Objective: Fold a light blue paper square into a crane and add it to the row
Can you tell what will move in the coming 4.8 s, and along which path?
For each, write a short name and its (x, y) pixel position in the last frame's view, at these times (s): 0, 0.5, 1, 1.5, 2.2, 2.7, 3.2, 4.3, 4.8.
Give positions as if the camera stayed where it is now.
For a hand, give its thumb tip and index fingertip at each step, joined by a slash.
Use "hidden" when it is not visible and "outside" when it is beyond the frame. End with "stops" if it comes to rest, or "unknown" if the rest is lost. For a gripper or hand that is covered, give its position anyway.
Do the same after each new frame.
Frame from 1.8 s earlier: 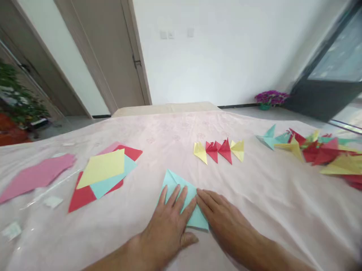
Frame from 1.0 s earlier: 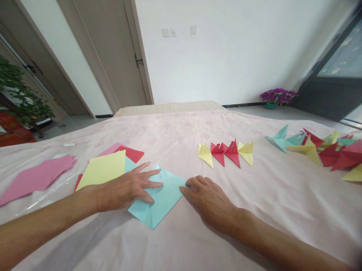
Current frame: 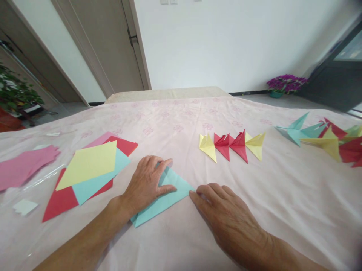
light blue paper square: (163, 198) (161, 203) (169, 205) (173, 203) (177, 201) (173, 203) (155, 209) (154, 207) (161, 200)
left hand: (177, 188)/(172, 162) (167, 176)/(168, 179) (165, 193)/(170, 194) (167, 198)/(175, 192) (168, 197)/(179, 192) (166, 195)/(175, 188) (146, 192)/(159, 186) (141, 191)/(153, 194) (166, 206)/(150, 210)
right hand: (205, 211)/(195, 206) (207, 209)/(195, 203) (207, 209)/(192, 200) (209, 209)/(195, 203) (211, 202)/(197, 199) (206, 204)/(190, 192) (206, 204)/(190, 189) (206, 203)/(190, 189) (206, 203)/(191, 192)

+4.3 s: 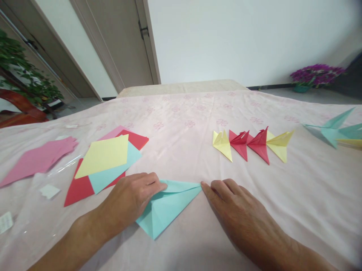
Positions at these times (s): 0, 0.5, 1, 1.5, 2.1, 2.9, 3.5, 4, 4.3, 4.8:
light blue paper square: (166, 203) (174, 197) (173, 195) (179, 198) (184, 195) (188, 194) (179, 201) (164, 203) (164, 206) (147, 226)
left hand: (154, 186)/(165, 190) (181, 205)/(162, 206) (175, 197)/(164, 202) (167, 193)/(170, 195) (178, 202)/(180, 198) (177, 220)/(187, 193) (174, 220)/(181, 190) (151, 214)/(151, 183) (150, 197)/(159, 181) (122, 212)/(126, 210)
right hand: (221, 204)/(204, 188) (221, 205)/(204, 192) (220, 204)/(203, 189) (220, 204)/(204, 190) (220, 204)/(205, 192) (221, 201)/(210, 194) (193, 225)/(183, 192) (205, 214)/(197, 185) (207, 217)/(196, 188) (172, 264)/(195, 194)

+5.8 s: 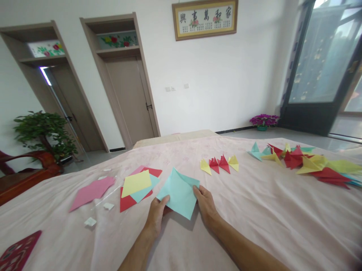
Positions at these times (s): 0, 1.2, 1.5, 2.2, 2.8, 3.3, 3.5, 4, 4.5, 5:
left hand: (170, 196)/(171, 193) (168, 195)/(171, 194) (167, 195)/(170, 191) (168, 195)/(170, 191) (168, 195)/(170, 191) (168, 194)/(171, 192) (168, 194)/(172, 193) (169, 196)/(172, 196) (173, 199)/(176, 199) (174, 200)/(178, 201)
right hand: (193, 186)/(189, 190) (194, 187)/(193, 193) (196, 186)/(193, 193) (197, 186)/(193, 192) (197, 186)/(193, 192) (199, 184)/(193, 189) (199, 184)/(193, 188) (200, 184)/(195, 189) (201, 183)/(193, 183) (201, 183)/(193, 184)

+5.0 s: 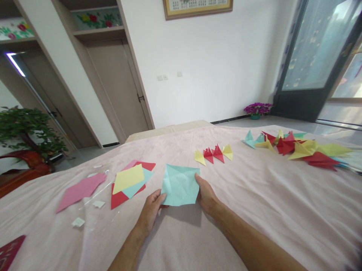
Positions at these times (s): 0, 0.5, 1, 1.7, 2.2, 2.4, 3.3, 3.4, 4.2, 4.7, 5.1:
light blue paper square: (180, 185) (181, 185) (181, 185) (180, 185) (180, 186) (180, 185) (181, 186) (181, 185) (176, 183) (174, 182) (172, 198)
left hand: (167, 194)/(171, 194) (167, 194)/(171, 193) (167, 193)/(171, 193) (167, 193)/(170, 194) (167, 193)/(171, 193) (167, 193)/(171, 193) (167, 194)/(171, 191) (167, 193)/(171, 192) (164, 191)/(164, 188) (166, 193)/(164, 186) (161, 188)/(160, 181)
right hand: (195, 175)/(187, 175) (194, 175)/(187, 176) (194, 175)/(187, 176) (191, 177)/(187, 178) (190, 177)/(186, 179) (190, 178)/(186, 179) (195, 174)/(187, 174) (195, 174)/(186, 175) (186, 189)/(183, 179) (186, 184)/(185, 180) (184, 190)/(182, 186)

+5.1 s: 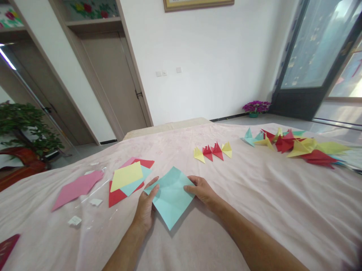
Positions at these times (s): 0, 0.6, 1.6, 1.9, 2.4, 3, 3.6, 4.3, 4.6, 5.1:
light blue paper square: (171, 196) (168, 187) (173, 186) (174, 185) (175, 186) (176, 187) (179, 192) (176, 185) stops
left hand: (160, 186)/(159, 179) (154, 185)/(152, 182) (155, 185)/(156, 182) (156, 185)/(157, 182) (157, 187)/(155, 182) (157, 191)/(160, 188) (160, 199)/(168, 190) (166, 192)/(167, 200) (163, 190)/(162, 199) (160, 191)/(158, 198)
right hand: (184, 188)/(181, 184) (185, 184)/(184, 181) (189, 179)/(187, 177) (190, 177)/(188, 175) (189, 179)/(188, 176) (191, 179)/(188, 167) (197, 191)/(181, 185) (191, 183)/(186, 182) (190, 179)/(185, 174) (190, 181)/(186, 174)

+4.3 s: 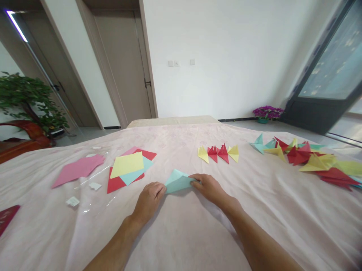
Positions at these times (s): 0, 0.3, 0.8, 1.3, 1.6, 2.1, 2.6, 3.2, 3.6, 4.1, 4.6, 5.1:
left hand: (167, 188)/(167, 196) (164, 185)/(162, 194) (160, 185)/(158, 192) (163, 194)/(162, 194) (165, 191)/(162, 195) (163, 187)/(159, 194) (173, 188)/(178, 180) (171, 188)/(177, 180) (177, 191)/(176, 178) (174, 191)/(170, 176) (155, 193)/(157, 180) (163, 186)/(162, 188)
right hand: (194, 183)/(188, 180) (193, 178)/(188, 172) (192, 180)/(189, 172) (198, 186)/(191, 184) (196, 183)/(192, 187) (193, 181)/(187, 174) (194, 182)/(190, 186) (193, 182)/(187, 183) (192, 183)/(189, 182) (186, 189)/(186, 171) (202, 186)/(197, 172) (195, 181)/(198, 183)

